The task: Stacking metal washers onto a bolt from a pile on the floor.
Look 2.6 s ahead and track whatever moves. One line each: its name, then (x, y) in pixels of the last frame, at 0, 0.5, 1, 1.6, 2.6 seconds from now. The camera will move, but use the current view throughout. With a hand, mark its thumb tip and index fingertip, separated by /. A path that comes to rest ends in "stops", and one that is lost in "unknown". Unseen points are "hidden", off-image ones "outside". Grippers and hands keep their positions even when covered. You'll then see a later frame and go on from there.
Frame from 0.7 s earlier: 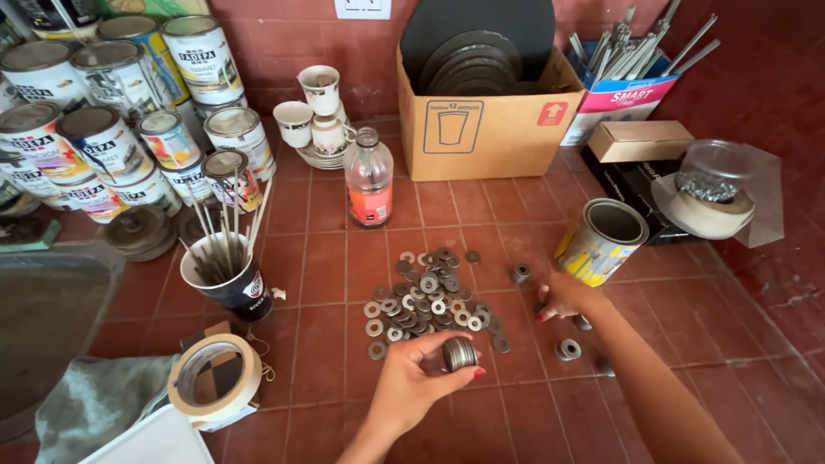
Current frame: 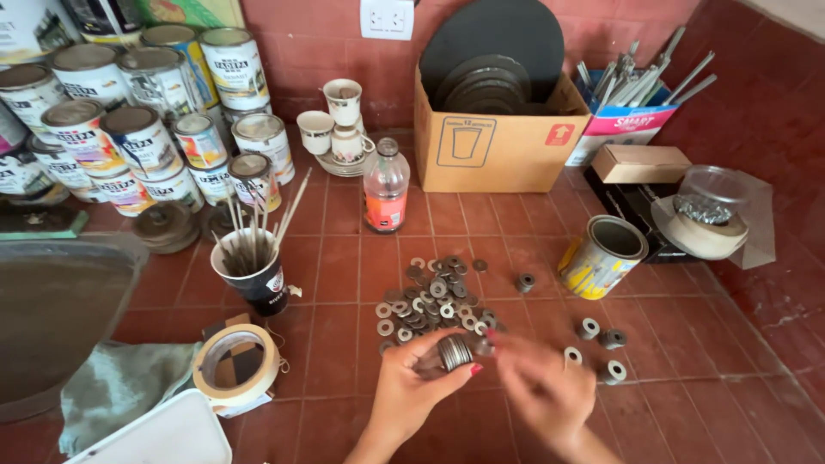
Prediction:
stack of metal washers: (455, 352) (443, 360) (436, 362) (431, 356) (440, 352)
left hand: (475, 370)/(467, 334) (462, 379)/(459, 343) (454, 381)/(451, 346) (454, 375)/(439, 369) (457, 371)/(453, 338)
right hand: (496, 358)/(499, 349) (466, 384)/(465, 372) (450, 378)/(433, 340) (437, 370)/(434, 341) (494, 373)/(511, 336)

